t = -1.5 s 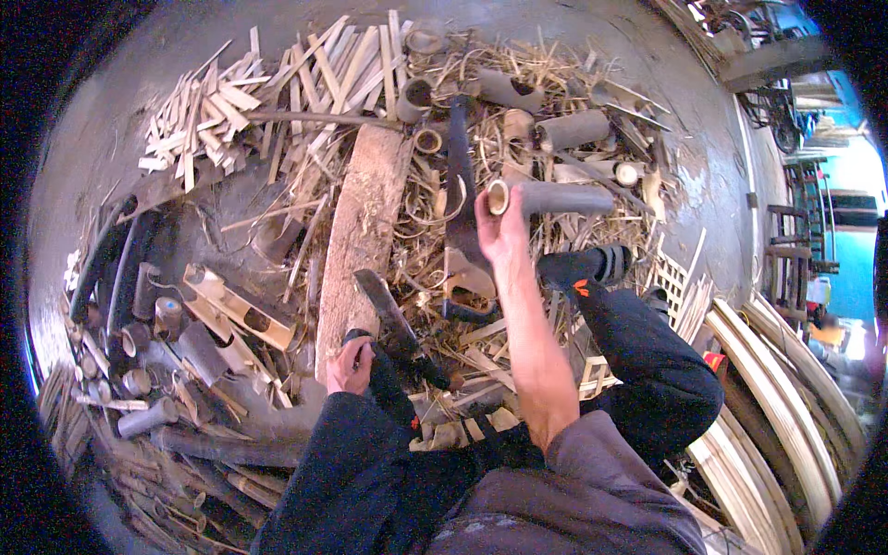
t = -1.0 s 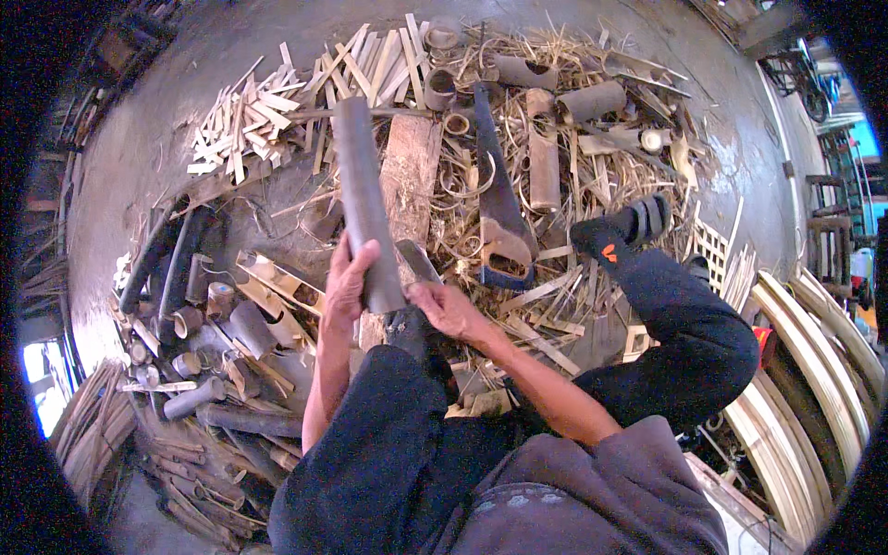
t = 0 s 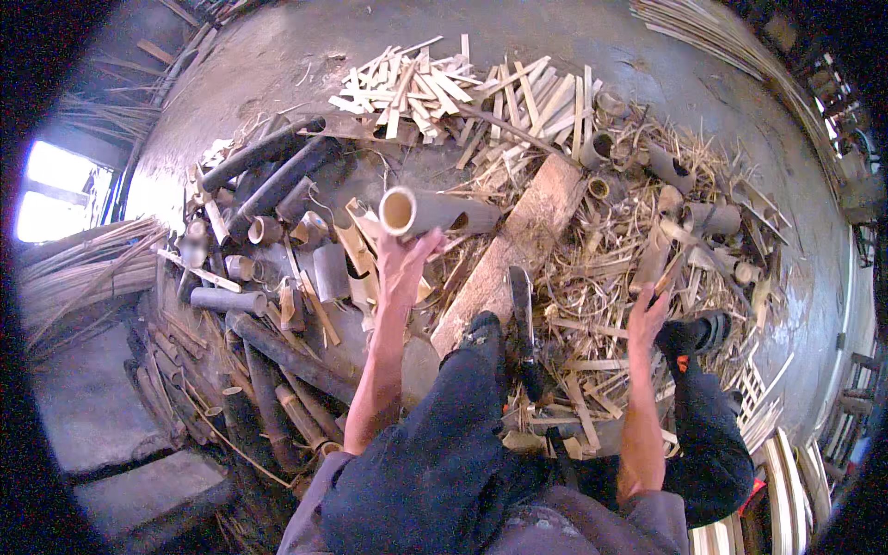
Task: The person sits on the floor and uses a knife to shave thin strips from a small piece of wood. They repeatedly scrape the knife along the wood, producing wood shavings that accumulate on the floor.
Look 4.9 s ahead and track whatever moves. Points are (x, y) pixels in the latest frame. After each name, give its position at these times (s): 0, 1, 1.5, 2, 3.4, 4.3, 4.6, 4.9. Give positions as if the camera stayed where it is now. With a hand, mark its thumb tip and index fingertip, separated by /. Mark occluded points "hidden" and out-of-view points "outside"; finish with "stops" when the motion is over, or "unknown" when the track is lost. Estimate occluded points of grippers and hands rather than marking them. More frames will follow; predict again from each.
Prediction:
bamboo tube section: (441, 214) (449, 182) (476, 186) (499, 192) (537, 206) (481, 194) (477, 203) (499, 209)
black-handled machete knife: (524, 330) (570, 272) (540, 186) (523, 171) (579, 161) (600, 244) (591, 236) (574, 193)
wooden-handled hand saw: (672, 269) (680, 247) stops
left hand: (445, 241)/(419, 206) (440, 158)/(421, 136) (494, 202)/(469, 162) (526, 225)/(496, 176) (541, 258)/(527, 208) (484, 200)/(459, 158) (486, 187)/(461, 164) (517, 222)/(493, 184)
right hand: (648, 286)/(652, 290) (563, 337)/(580, 311) (553, 277)/(551, 259) (540, 257)/(537, 242) (577, 238)/(598, 219) (593, 318)/(605, 309) (581, 317)/(590, 307) (585, 288)/(570, 286)

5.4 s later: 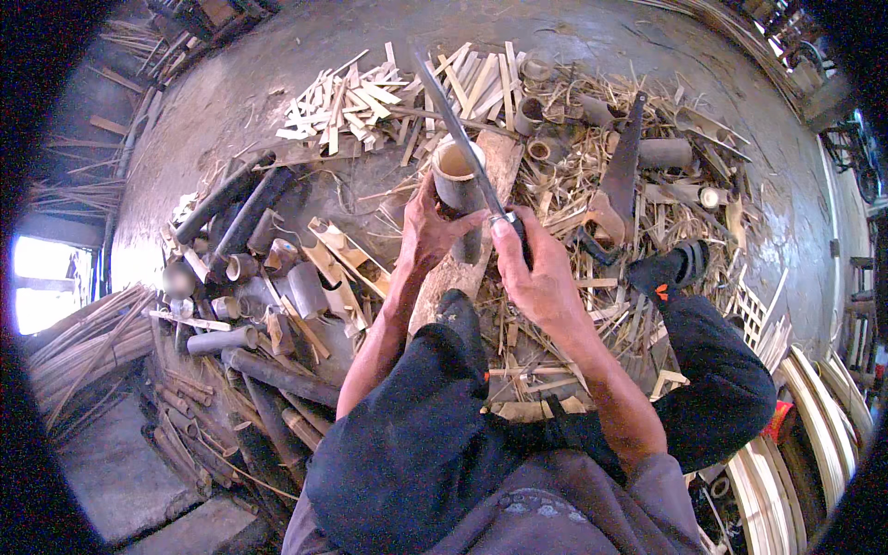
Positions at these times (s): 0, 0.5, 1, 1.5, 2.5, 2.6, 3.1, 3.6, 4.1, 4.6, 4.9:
bamboo tube section: (459, 187) (466, 176) (467, 166) (490, 169) (474, 170) (471, 174) (520, 71) (518, 120) (493, 162) (503, 175) (502, 180)
black-handled machete knife: (472, 160) (483, 152) (483, 160) (515, 119) (501, 140) (496, 139) (566, 141) (524, 180) (498, 215) (505, 223) (491, 242)
left hand: (487, 214)/(454, 171) (490, 207)/(458, 162) (484, 212)/(459, 168) (501, 133)/(494, 110) (485, 158)/(482, 136) (479, 154)/(478, 133) (386, 209)/(367, 185) (404, 233)/(394, 217) (504, 109)/(472, 67) (525, 144)/(514, 101) (528, 155)/(523, 111)
right hand: (502, 226)/(499, 237) (499, 222)/(505, 212) (503, 230)/(512, 230) (540, 186)/(554, 160) (524, 221)/(528, 203) (523, 219)/(528, 204) (553, 184)/(555, 201) (522, 233)/(529, 241) (505, 254)/(518, 253) (520, 254)/(533, 241) (514, 269)/(526, 273)

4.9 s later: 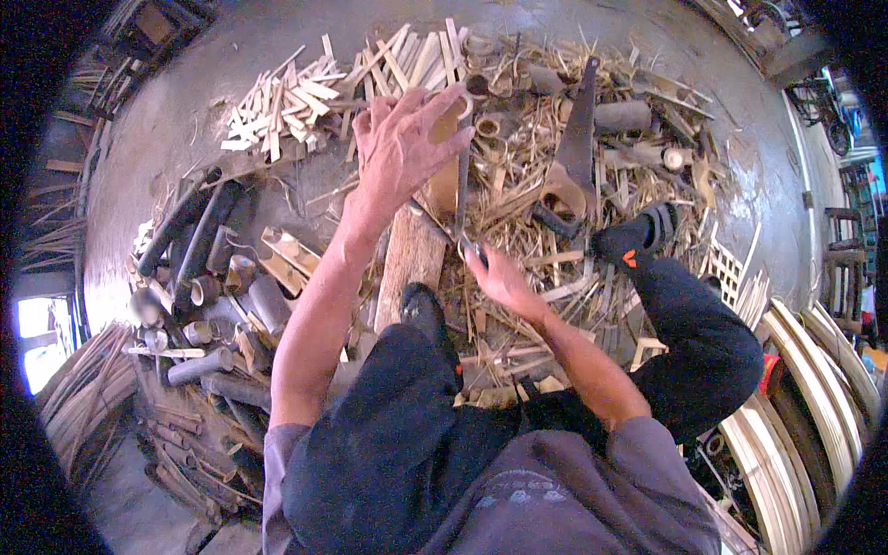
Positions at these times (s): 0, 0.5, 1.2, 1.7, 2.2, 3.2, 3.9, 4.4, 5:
bamboo tube section: (441, 169) (432, 158) (191, 269) (267, 301) (357, 197) (395, 177) (403, 186) (412, 180) (418, 139)
black-handled machete knife: (444, 230) (459, 268) (364, 197) (372, 202) (657, 129) (410, 168) (412, 180) (414, 178) (429, 127)
half bamboo piece with hole: hidden (366, 208) (355, 194) (370, 187) (483, 161) (661, 148) stops
left hand: (466, 138)/(457, 91) (430, 98)/(411, 57) (154, 280)/(90, 297) (229, 301)/(168, 294) (336, 197)/(285, 148) (410, 208)/(403, 197) (418, 224)/(409, 213) (426, 221)/(411, 223) (423, 202)/(409, 184)
right hand: (471, 255)/(484, 258) (482, 304)/(496, 299) (376, 253)/(400, 217) (394, 251)/(411, 233) (628, 162)/(649, 165) (463, 253)/(452, 243) (464, 247)/(457, 251) (458, 258)/(461, 254) (461, 227)/(468, 210)

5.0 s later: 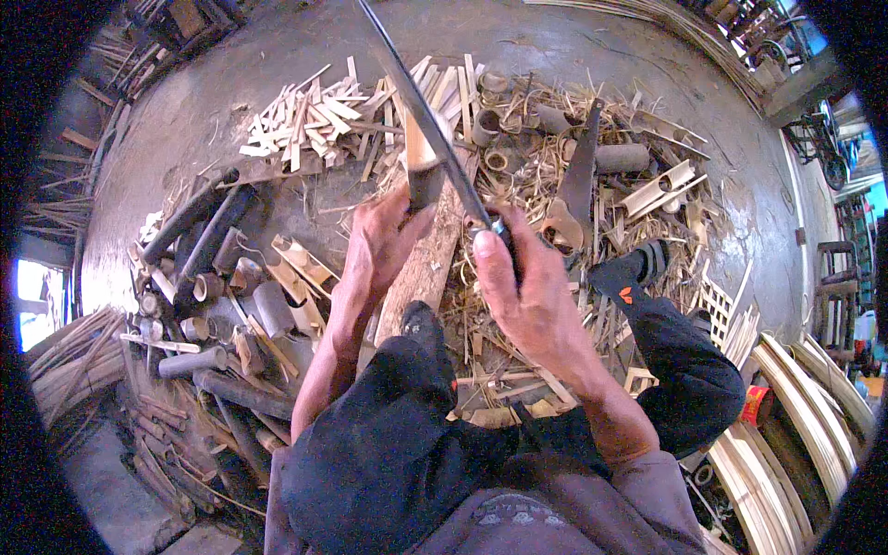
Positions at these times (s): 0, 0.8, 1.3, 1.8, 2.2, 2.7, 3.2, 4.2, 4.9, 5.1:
bamboo tube section: (426, 160) (343, 161) (368, 280) (372, 290) (390, 256) (355, 307) (391, 245) (386, 268) (396, 277) (394, 266)
black-handled machete knife: (441, 146) (499, 231) (447, 211) (416, 251) (393, 283) (399, 227) (384, 279) (458, 198) (426, 195) (413, 214)
left hand: (427, 220)/(414, 202) (337, 151)/(357, 155) (376, 267)/(378, 272) (381, 323)/(382, 320) (375, 278)/(391, 281) (392, 286)/(410, 278) (394, 276)/(394, 276) (387, 279)/(392, 266) (398, 298)/(408, 286) (398, 295)/(407, 282)
right hand: (466, 241)/(472, 227) (512, 272)/(524, 267) (481, 258)/(490, 239) (470, 226)/(480, 222) (443, 280)/(454, 268) (442, 253)/(452, 246) (439, 288)/(448, 271) (494, 239)/(508, 233) (474, 224)/(482, 218) (460, 241)/(472, 233)

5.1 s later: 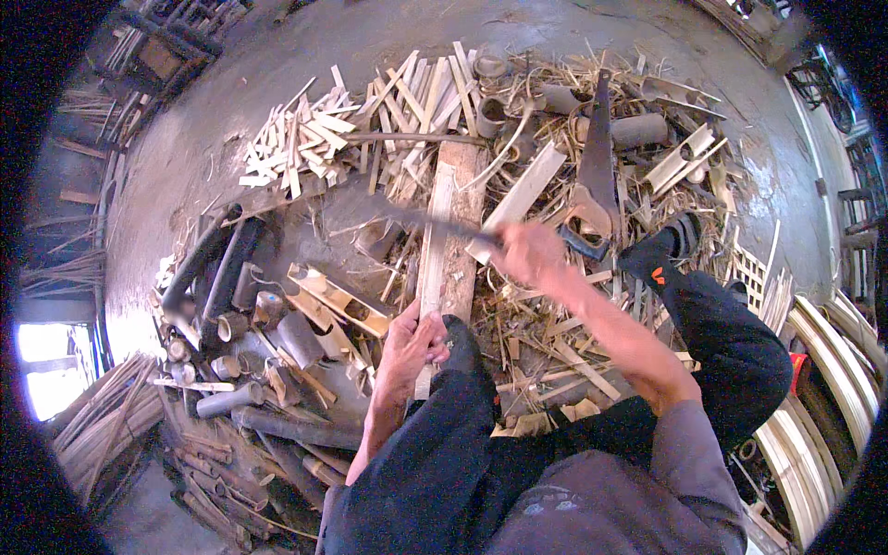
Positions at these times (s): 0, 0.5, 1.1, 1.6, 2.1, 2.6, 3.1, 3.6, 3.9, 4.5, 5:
bamboo tube section: (431, 284) (436, 257) (449, 282) (418, 303) (421, 251) (442, 257) (372, 251) (375, 250) (414, 245) (457, 271) (461, 271)
black-handled machete knife: (444, 225) (429, 286) (455, 251) (465, 213) (417, 273) (427, 277) (515, 190) (512, 263) (465, 224) (451, 247) (451, 249)
left hand: (438, 315)/(446, 298) (443, 298)/(445, 297) (442, 330)/(446, 307) (430, 305)/(450, 284) (423, 280)/(432, 270) (444, 309)/(448, 290) (383, 248)/(392, 243) (339, 229)/(355, 219) (395, 245)/(425, 250) (440, 265)/(463, 261) (443, 267)/(468, 259)
right hand: (496, 249)/(507, 238) (489, 289)/(495, 271) (514, 246)/(526, 235) (506, 249)/(516, 241) (476, 273)/(482, 258) (490, 268)/(496, 252) (537, 243)/(551, 242) (517, 298)/(520, 301) (495, 292)/(490, 251) (495, 289)/(490, 339) (492, 305)/(471, 297)

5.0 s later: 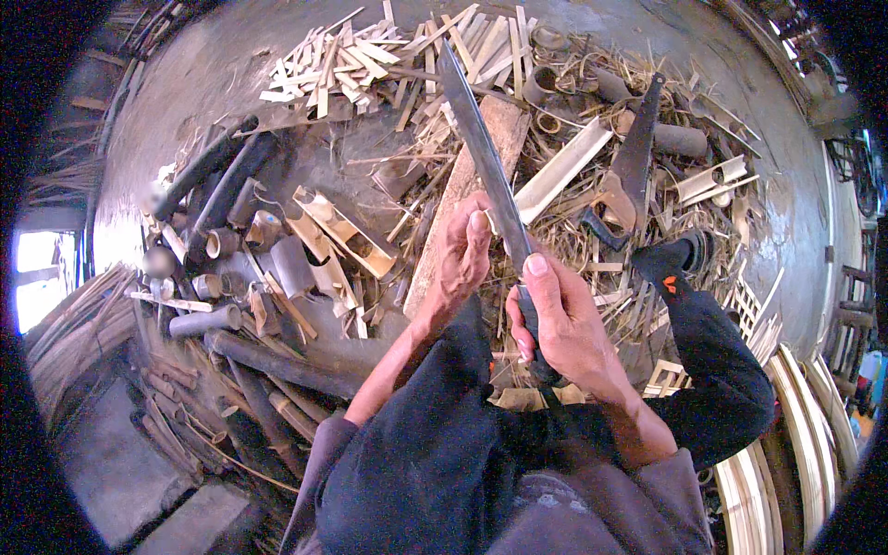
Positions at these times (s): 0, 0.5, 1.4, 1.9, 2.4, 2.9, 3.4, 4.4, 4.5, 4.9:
bamboo tube section: (493, 222) (505, 235) (494, 232) (430, 242) (409, 234) (411, 228) (396, 232) (500, 213) stops
black-handled machete knife: (497, 194) (504, 182) (489, 188) (456, 232) (385, 235) (319, 240) (458, 253) (519, 192) stops
left hand: (478, 212)/(500, 211) (493, 211)/(504, 220) (485, 234)/(497, 227) (379, 257)/(394, 275) (334, 244)/(355, 266) (320, 245)/(345, 267) (310, 238)/(322, 247) (492, 200)/(511, 206) stops
right hand: (532, 261)/(503, 249) (528, 272)/(517, 236) (525, 287)/(521, 244) (470, 277)/(477, 282) (464, 284)/(464, 295) (480, 278)/(482, 296) (488, 282)/(493, 289) (555, 243)/(529, 291) stops

